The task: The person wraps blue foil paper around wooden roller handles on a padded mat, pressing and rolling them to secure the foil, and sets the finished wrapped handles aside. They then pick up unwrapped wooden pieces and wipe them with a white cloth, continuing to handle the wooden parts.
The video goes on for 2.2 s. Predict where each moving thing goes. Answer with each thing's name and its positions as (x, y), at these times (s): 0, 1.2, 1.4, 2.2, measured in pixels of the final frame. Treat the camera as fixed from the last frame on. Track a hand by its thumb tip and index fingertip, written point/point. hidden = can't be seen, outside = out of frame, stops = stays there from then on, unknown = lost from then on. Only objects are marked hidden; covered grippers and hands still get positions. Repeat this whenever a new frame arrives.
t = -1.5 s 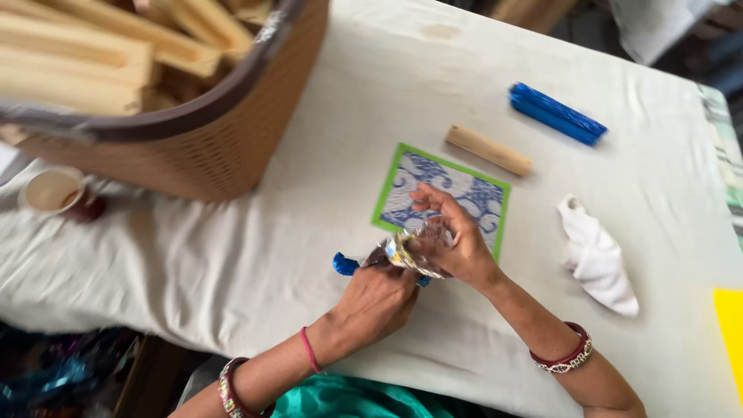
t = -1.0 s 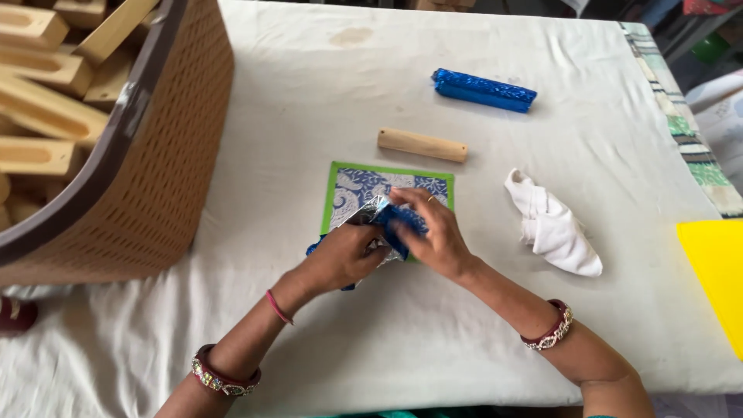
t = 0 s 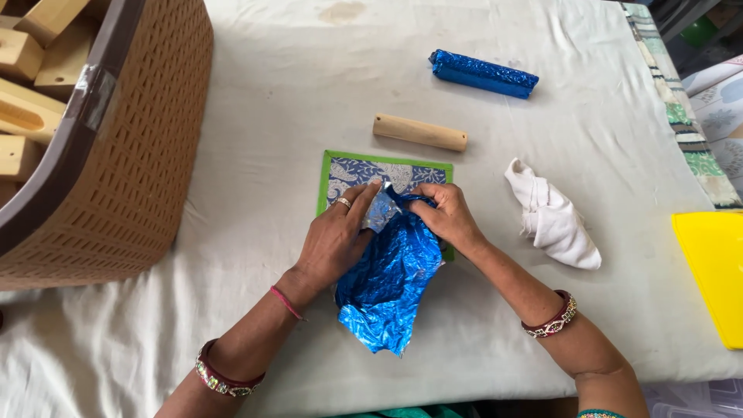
blue and silver foil sheet: (389, 273) (420, 272) (437, 260) (417, 252)
left hand: (368, 236)/(377, 181) (386, 250)/(401, 234) (439, 308)/(448, 274) (365, 256)/(370, 213)
right hand: (412, 204)/(405, 203) (410, 200)/(414, 208) (416, 200)/(420, 205) (436, 186)/(441, 186)

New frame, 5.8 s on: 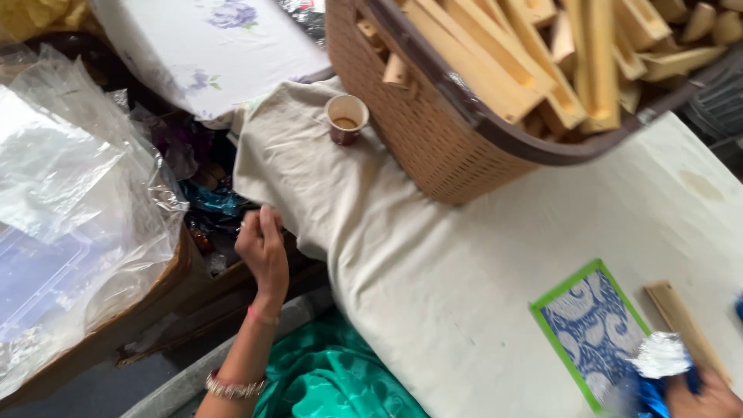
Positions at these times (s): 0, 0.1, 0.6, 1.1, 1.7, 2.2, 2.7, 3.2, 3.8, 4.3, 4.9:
blue and silver foil sheet: (656, 381) outside outside outside outside outside outside outside outside outside outside
left hand: (271, 213)/(279, 224) (338, 245)/(350, 265) outside/(721, 395) (613, 373)/(625, 336) (581, 351)/(581, 347) (574, 355)/(575, 351) outside outside/(636, 391) (620, 405)/(640, 363) outside outside
right hand: (680, 395)/(683, 383) (690, 406)/(694, 395) (665, 375)/(670, 367) (678, 394)/(676, 389) (661, 397)/(660, 386) (672, 399)/(664, 393) (644, 412)/(657, 381) (667, 417)/(678, 385) (699, 417)/(710, 379) outside/(651, 401) (702, 409)/(664, 388)

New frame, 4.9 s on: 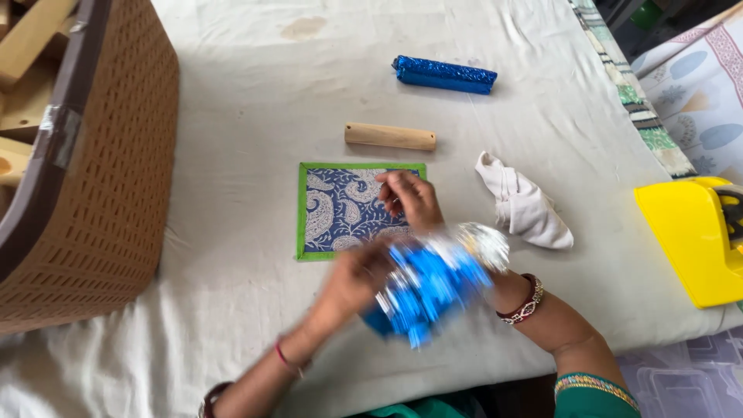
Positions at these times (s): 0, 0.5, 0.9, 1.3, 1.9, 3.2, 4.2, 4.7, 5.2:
blue and silver foil sheet: (432, 281) (352, 234) (360, 237) (378, 239) (371, 213) (359, 235) (365, 223) (366, 224) (373, 224)
left hand: (387, 270)/(403, 245) (323, 216)/(328, 201) (328, 216)/(333, 205) (331, 221)/(318, 192) (350, 241)/(354, 199) (316, 209)/(316, 209) (369, 214)/(359, 180) stops
right hand: (394, 179)/(377, 184) (387, 201)/(371, 170) (393, 185)/(385, 181) (396, 176)/(393, 162) (416, 158)/(393, 147) (377, 198)/(375, 193) (417, 219)/(417, 198) (415, 264)/(406, 254) (404, 238)/(399, 221)

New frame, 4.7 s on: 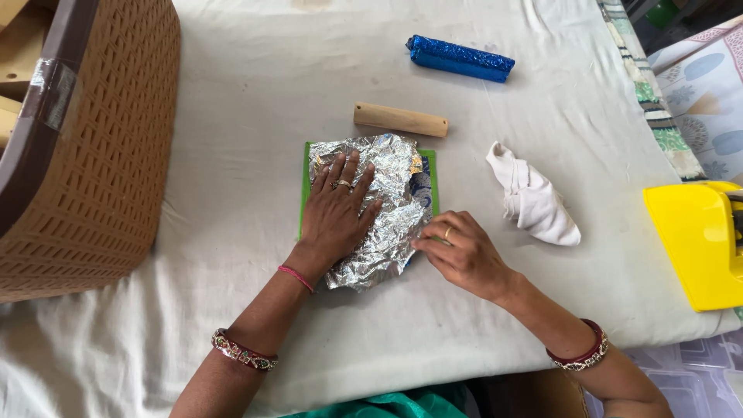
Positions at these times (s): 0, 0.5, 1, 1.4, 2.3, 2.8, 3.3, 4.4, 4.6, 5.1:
wooden roller handle: (401, 120) (401, 120) (401, 120) (400, 118) (359, 186) (371, 150) (367, 152) (369, 158) stops
left hand: (379, 200)/(371, 164) (381, 202)/(371, 163) (386, 204)/(372, 161) (385, 205)/(373, 163) (382, 212)/(371, 164) (356, 194)/(304, 130) (325, 161)/(299, 117) (334, 162)/(320, 141) (336, 164)/(321, 139) (334, 171)/(326, 147)
right hand: (423, 257)/(415, 246) (416, 230)/(411, 212) (438, 183)/(440, 160) (405, 133)/(401, 103) (375, 205)/(364, 171) (383, 169)/(379, 137) (380, 171)/(372, 139) (400, 165)/(399, 124) (400, 165)/(399, 128) (397, 168)/(400, 142)

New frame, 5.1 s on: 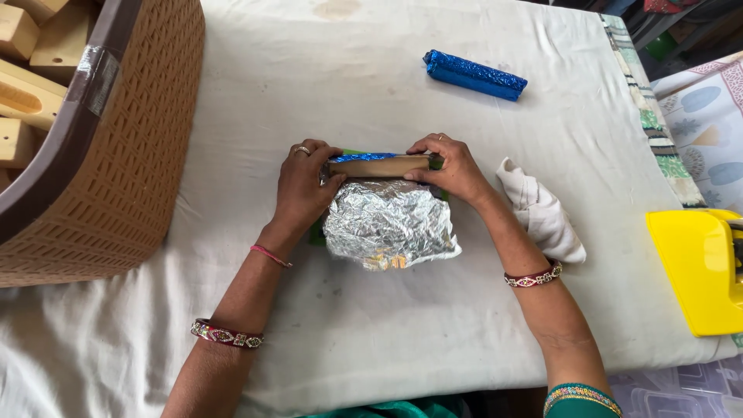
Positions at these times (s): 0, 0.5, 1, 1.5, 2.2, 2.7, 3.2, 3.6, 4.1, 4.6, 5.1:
blue and silver foil sheet: (389, 214) (386, 211) (380, 214) (376, 208) (371, 205) (372, 202) (368, 202) (364, 201) (370, 203) (365, 198) (367, 197)
wooden roller handle: (380, 167) (380, 169) (378, 171) (375, 171) (369, 168) (372, 168) (366, 168) (363, 170) (370, 173) (361, 177) (362, 175)
left hand: (344, 178)/(339, 154) (345, 175)/(347, 167) (340, 179)/(344, 169) (344, 183)/(332, 164) (317, 180)/(319, 143) (334, 179)/(336, 154) (329, 180)/(323, 146) (316, 164)/(316, 137) (335, 184)/(333, 157) (328, 186)/(321, 145) (332, 179)/(325, 159)
right hand: (406, 179)/(410, 154) (401, 175)/(409, 154) (400, 176)/(400, 158) (394, 183)/(397, 158) (396, 181)/(397, 159) (394, 182)/(397, 162) (393, 179)/(392, 158) (391, 183)/(392, 162) (390, 180)/(391, 162) (387, 185)/(383, 165) (385, 188)/(386, 167)

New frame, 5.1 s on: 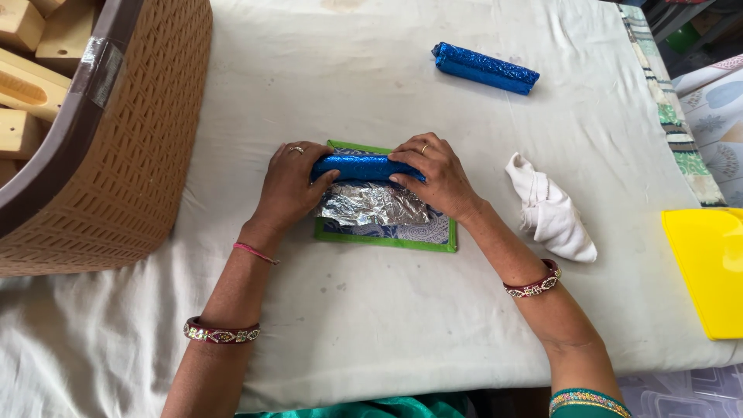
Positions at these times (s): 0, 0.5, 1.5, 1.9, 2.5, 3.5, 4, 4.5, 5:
wooden roller handle: (367, 168) (367, 170) (367, 172) (369, 175) (365, 178) (369, 180) (370, 183) (370, 187) (368, 189)
left hand: (337, 173)/(329, 152) (338, 177)/(329, 154) (341, 179)/(332, 157) (339, 182)/(335, 157) (335, 190)/(333, 145) (334, 191)/(334, 166) (347, 186)/(336, 165) (342, 199)/(339, 176) (343, 198)/(339, 172)
right hand: (390, 183)/(391, 161) (393, 172)/(390, 157) (390, 183)/(389, 151) (400, 172)/(399, 165) (395, 194)/(394, 174) (402, 183)/(402, 166) (398, 196)/(399, 174) (394, 210)/(403, 184) (396, 211)/(395, 183)

